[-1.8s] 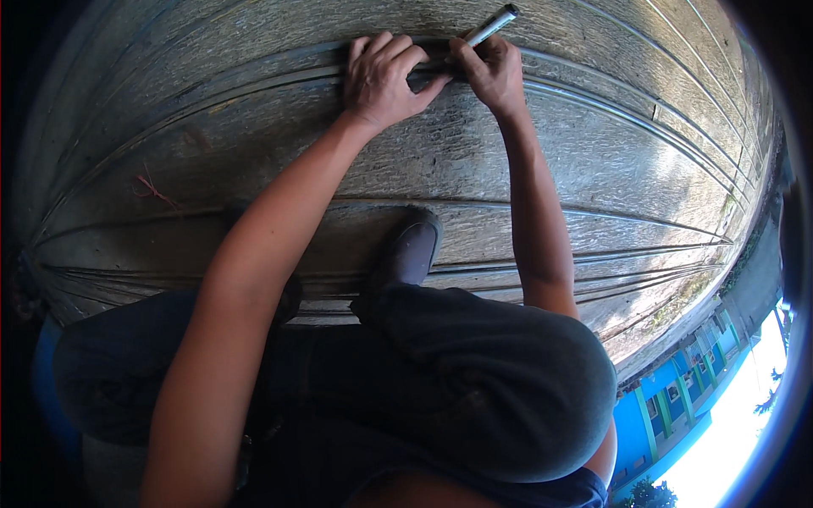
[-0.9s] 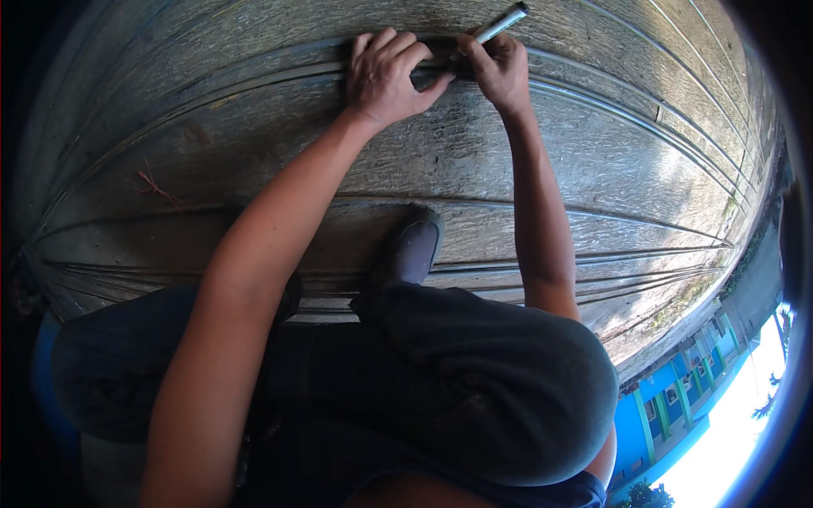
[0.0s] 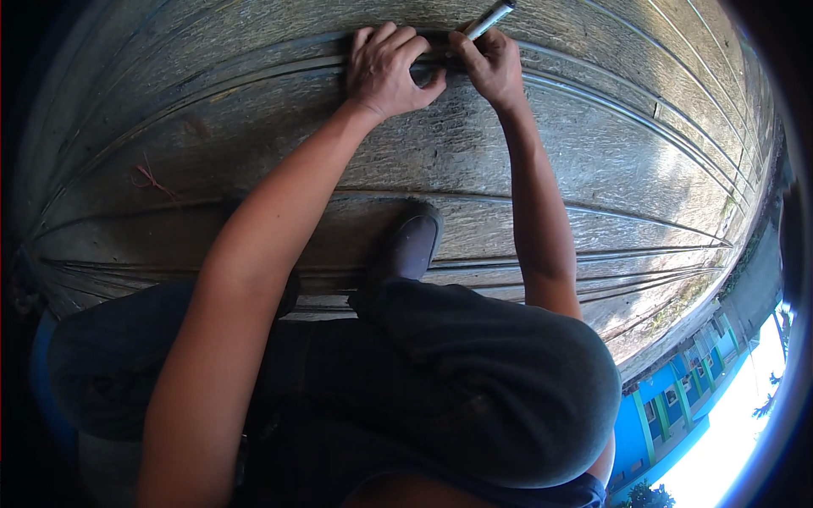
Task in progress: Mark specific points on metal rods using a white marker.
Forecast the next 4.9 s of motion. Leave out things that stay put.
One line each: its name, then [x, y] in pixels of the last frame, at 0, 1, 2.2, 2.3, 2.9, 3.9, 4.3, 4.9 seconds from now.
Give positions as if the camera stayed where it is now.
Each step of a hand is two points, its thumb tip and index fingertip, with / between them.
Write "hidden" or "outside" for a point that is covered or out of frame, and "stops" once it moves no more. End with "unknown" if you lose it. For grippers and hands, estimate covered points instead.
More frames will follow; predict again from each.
white marker: [483, 27] [477, 26] [474, 28] [474, 28] [475, 28] [476, 28] [522, 38] [493, 74]
right hand: [450, 38]/[455, 40] [452, 36]/[457, 37] [456, 31]/[464, 46] [456, 31]/[464, 46] [457, 31]/[462, 43] [457, 32]/[459, 41] [491, 21]/[490, 16] [498, 72]/[494, 55]

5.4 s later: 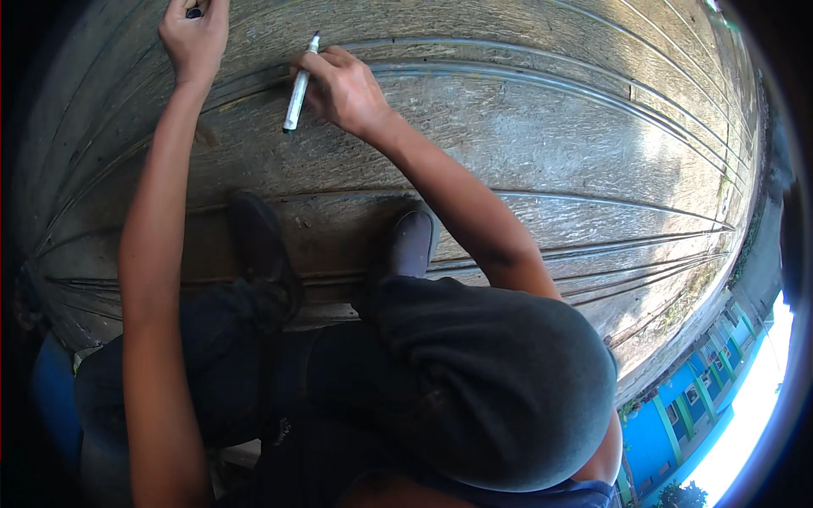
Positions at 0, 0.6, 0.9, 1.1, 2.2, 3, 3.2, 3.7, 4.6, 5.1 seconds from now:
white marker: [301, 84] [530, 83] [511, 77] [425, 72] [523, 78] [519, 79] [503, 75] [446, 70] [318, 93] [320, 89]
black marker cap: [193, 11] hidden hidden hidden hidden [255, 114] [248, 116] [197, 136] hidden hidden
long thin metal rod: [413, 71] [397, 72] [382, 72] [351, 75] [367, 78] [382, 74] [386, 74] [381, 70] [390, 68] [388, 70]
left hand: outside [344, 80]/[338, 69] [310, 85]/[304, 80] [227, 106]/[226, 96] [285, 91]/[282, 85] [269, 97]/[271, 82] [260, 98]/[262, 85] [207, 117]/[206, 108] [192, 132]/[189, 119] [175, 139]/[178, 128]
right hand: [308, 87]/[298, 70] [534, 81]/[524, 63] [499, 72]/[499, 60] [421, 66]/[413, 54] [506, 73]/[514, 58] [507, 73]/[526, 61] [493, 71]/[506, 58] [443, 71]/[446, 51] [328, 99]/[304, 84] [327, 92]/[307, 77]

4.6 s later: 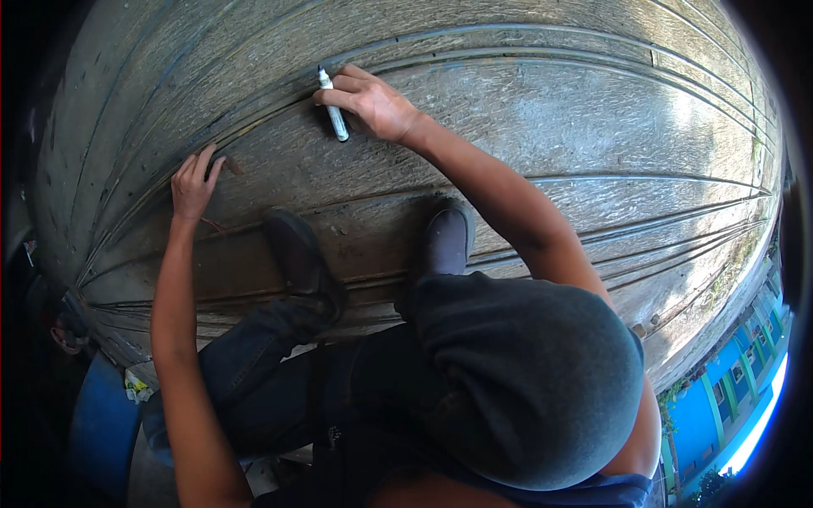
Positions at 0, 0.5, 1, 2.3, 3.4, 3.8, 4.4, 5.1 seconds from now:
white marker: [332, 104] [333, 99] [338, 90] [360, 86] [352, 86] [350, 82] [348, 80] [329, 87]
long thin metal rod: [400, 66] [399, 69] [402, 70] [354, 76] [350, 73] [350, 71] [352, 72] [402, 71]
left hand: [217, 157]/[210, 146] [201, 166]/[201, 156] [204, 162]/[202, 151] [203, 180]/[195, 171] [189, 173]/[185, 161] [187, 172]/[185, 157] [190, 174]/[184, 164] [176, 177]/[189, 177]
right hand: [343, 108]/[316, 98] [341, 101]/[317, 90] [342, 99]/[324, 83] [375, 92]/[342, 72] [365, 88]/[337, 69] [364, 84]/[336, 67] [356, 79]/[333, 65] [341, 96]/[317, 74]

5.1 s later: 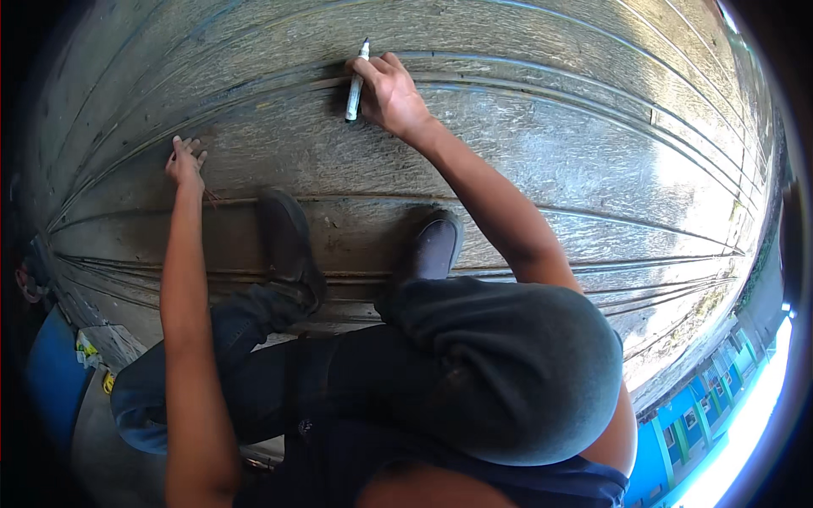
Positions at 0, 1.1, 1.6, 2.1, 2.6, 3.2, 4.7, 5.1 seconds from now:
white marker: [357, 81] [358, 95] [350, 95] [478, 89] [495, 118] [390, 167] [368, 106] [353, 104]
black marker cap: hidden hidden [249, 135] [254, 132] [391, 141] [296, 140] [211, 154] [223, 146]
long thin metal rod: [422, 84] [424, 85] [428, 79] [428, 88] [442, 118] stops
left hand: [175, 136]/[187, 140] [258, 117]/[253, 102] [252, 119]/[252, 101] [257, 115]/[258, 96] [401, 126]/[407, 99] [310, 127]/[309, 118] [219, 147]/[215, 136] [220, 134]/[213, 122]
right hand: [365, 93]/[350, 67] [369, 99]/[350, 80] [361, 98]/[344, 83] [476, 97]/[486, 73] [496, 121]/[498, 99] [400, 178]/[383, 154] [365, 113]/[353, 91] [356, 108]/[342, 90]

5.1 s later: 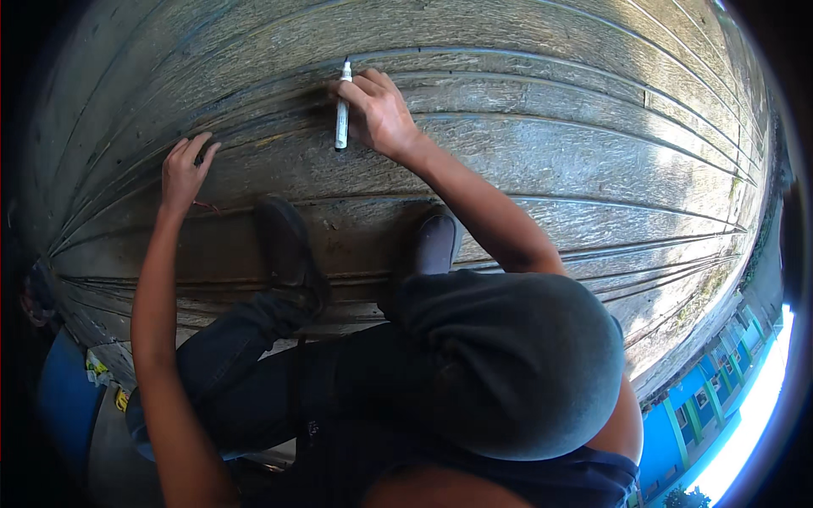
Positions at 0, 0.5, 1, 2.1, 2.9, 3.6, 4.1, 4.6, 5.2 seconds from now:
white marker: [343, 105] [372, 101] [378, 97] [384, 89] [393, 86] [521, 54] hidden hidden [27, 285]
black marker cap: [217, 157] [233, 145] [238, 143] [234, 138] [244, 132] hidden hidden hidden [39, 318]
long thin metal rod: [422, 75] [433, 71] [436, 71] [448, 68] [465, 68] [448, 87] stops
left hand: [212, 146]/[205, 134] [243, 129]/[240, 117] [244, 124]/[242, 114] [242, 123]/[239, 103] [251, 121]/[246, 104] [248, 137]/[244, 120] [84, 320]/[93, 320] [60, 391]/[69, 395] [36, 315]/[41, 318]
right hand: [346, 110]/[331, 93] [378, 107]/[364, 87] [379, 100]/[368, 86] [389, 97]/[377, 73] [390, 97]/[386, 69] [499, 39]/[507, 25] unknown

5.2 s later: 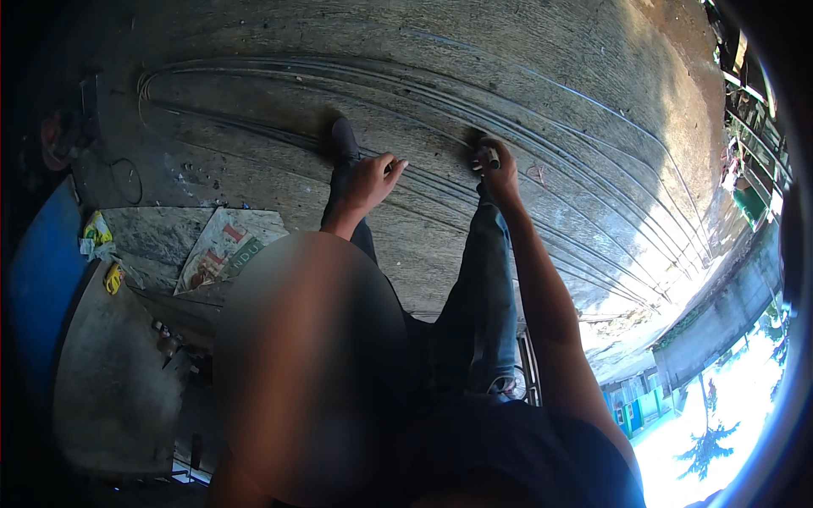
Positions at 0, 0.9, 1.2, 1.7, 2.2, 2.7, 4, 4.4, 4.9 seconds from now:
white marker: [492, 156] [446, 98] [446, 94] [432, 103] [427, 105] [435, 102] [431, 91] stops
black marker cap: [387, 169] [393, 85] [394, 80] [395, 83] [396, 86] [397, 90] hidden [396, 90] [396, 90]
long thin metal rod: [579, 163] [579, 163] [511, 135] [504, 132] [502, 130] [502, 130] hidden [496, 129] [497, 130]
left hand: [403, 166]/[391, 170] [403, 87]/[399, 83] [404, 85]/[396, 81] [402, 91]/[402, 85] stops
right hand: [478, 152]/[477, 143] [438, 91]/[435, 89] [432, 83]/[432, 80] [428, 96]/[428, 88] [426, 96]/[426, 90] [426, 93]/[429, 87] [422, 85]/[423, 86] stops

